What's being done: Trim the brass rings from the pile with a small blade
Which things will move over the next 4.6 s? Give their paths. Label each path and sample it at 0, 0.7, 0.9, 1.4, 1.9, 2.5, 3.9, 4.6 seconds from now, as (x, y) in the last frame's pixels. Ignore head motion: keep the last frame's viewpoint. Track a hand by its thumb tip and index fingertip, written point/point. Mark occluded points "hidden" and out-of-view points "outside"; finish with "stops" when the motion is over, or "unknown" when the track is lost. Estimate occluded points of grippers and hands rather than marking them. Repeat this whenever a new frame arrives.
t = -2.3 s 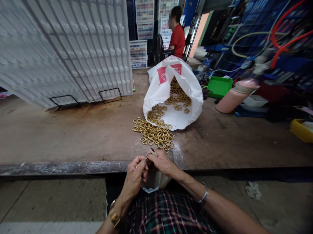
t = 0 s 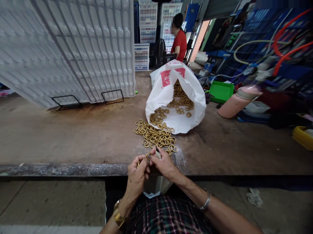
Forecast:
small blade with white-wrapped handle: (158, 153) (155, 155) (156, 154) (152, 162) (161, 150) (160, 148) (164, 152) (160, 156)
bunch of brass rings: (143, 162) (145, 167) (145, 169) (142, 168) (141, 178) (142, 175) (152, 158) (153, 165)
left hand: (147, 157)/(149, 160) (147, 160)/(149, 165) (147, 160)/(149, 165) (148, 161)/(148, 168) (142, 162)/(143, 167) (147, 163)/(146, 164) (159, 155)/(160, 158) (157, 155)/(155, 158)
right hand: (150, 155)/(152, 157) (149, 155)/(149, 162) (150, 154)/(149, 159) (154, 165)/(150, 163) (163, 153)/(161, 149) (162, 151)/(160, 148) (159, 150)/(159, 155) (161, 158)/(156, 154)

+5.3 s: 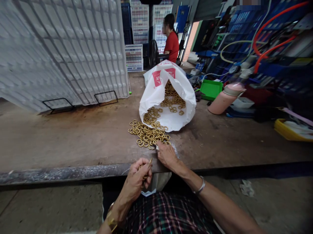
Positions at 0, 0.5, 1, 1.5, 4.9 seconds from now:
small blade with white-wrapped handle: (156, 148) (152, 151) (153, 152) (151, 156) hidden
bunch of brass rings: (146, 174) (136, 174) (136, 172) (143, 164) hidden
left hand: (150, 162)/(149, 167) (140, 160)/(140, 163) (141, 161)/(139, 162) (146, 155)/(146, 155) unknown
right hand: (160, 151)/(156, 149) (155, 153)/(152, 150) (153, 154)/(152, 151) (151, 156)/(149, 155) unknown

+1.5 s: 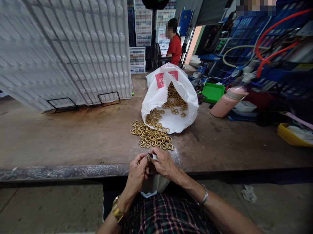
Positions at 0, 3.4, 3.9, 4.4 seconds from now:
small blade with white-wrapped handle: (153, 157) hidden hidden (156, 150)

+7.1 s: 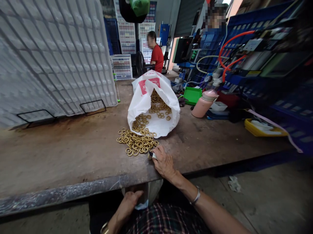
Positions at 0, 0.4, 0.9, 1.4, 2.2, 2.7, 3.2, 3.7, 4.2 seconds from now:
small blade with white-wrapped handle: (152, 155) (153, 156) (151, 157) (151, 154) (150, 157) (149, 157) (144, 164) (145, 156) (145, 160)
brass ring: (150, 157) (149, 157) (146, 157) (146, 157) (142, 163) (142, 162) (141, 161) (143, 165) (139, 166)
left hand: (145, 193)/(147, 195) (143, 172)/(144, 169) (142, 161)/(147, 156) (144, 158)/(146, 159) (142, 162)/(143, 164) (141, 161)/(142, 165) (140, 161)/(141, 166) (141, 166)/(142, 172) (137, 164)/(138, 169)
right hand: (155, 156)/(152, 154) (156, 157)/(151, 155) (152, 158)/(148, 157) (152, 156)/(148, 154) (144, 156)/(144, 163) (146, 157)/(144, 161) (146, 164)/(144, 164) (149, 159)/(146, 159) (140, 162)/(141, 167)

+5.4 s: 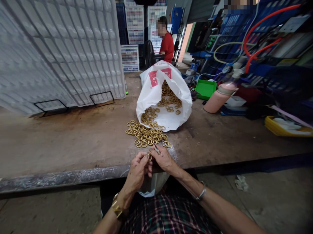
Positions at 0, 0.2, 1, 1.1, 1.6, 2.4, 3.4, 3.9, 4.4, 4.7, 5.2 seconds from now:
small blade with white-wrapped handle: (156, 150) (157, 149) (152, 158) (152, 158) (169, 142) (162, 147) (159, 152) (159, 149) (154, 157) (152, 158) (169, 147)
brass ring: (149, 157) (149, 156) (149, 155) (149, 156) (145, 162) (144, 168) (146, 169) (147, 169) (146, 169) (145, 169) (143, 169)
brass ring: hidden hidden hidden hidden (165, 143) hidden (152, 155) (152, 155) (150, 156) (149, 156) (144, 166)
right hand: (150, 149)/(152, 155) (150, 149)/(150, 154) (156, 161)/(150, 160) (156, 160)/(151, 158) (168, 143)/(167, 141) (164, 150)/(162, 145) (153, 150)/(154, 155) (153, 150)/(153, 155) (154, 158)/(151, 160) (157, 161)/(151, 159) (168, 149)/(167, 145)

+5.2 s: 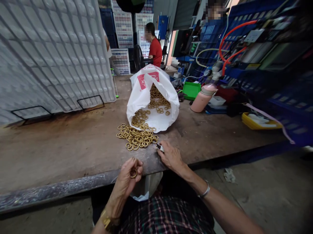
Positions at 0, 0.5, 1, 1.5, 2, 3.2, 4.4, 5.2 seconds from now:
small blade with white-wrapped handle: (160, 148) (153, 152) (149, 150) (149, 153) (148, 151) (142, 161) (146, 155) (142, 163)
brass ring: (133, 173) (134, 172) (134, 173) (135, 175) (136, 176) hidden (135, 179) (134, 182)
brass ring: (157, 148) (151, 154) (142, 161) (140, 160) stops
left hand: (137, 158)/(137, 164) (137, 159)/(137, 162) (141, 161)/(143, 161) (142, 158)/(143, 164) (139, 158)/(140, 164) (138, 160)/(138, 168) (138, 162)/(141, 165) (138, 161)/(139, 167)
right hand: (159, 150)/(158, 147) (155, 153)/(152, 151) (142, 155)/(143, 157) (142, 154)/(144, 162) (141, 152)/(143, 162) (146, 163)/(142, 160) (139, 154)/(142, 162) (146, 165)/(141, 163)

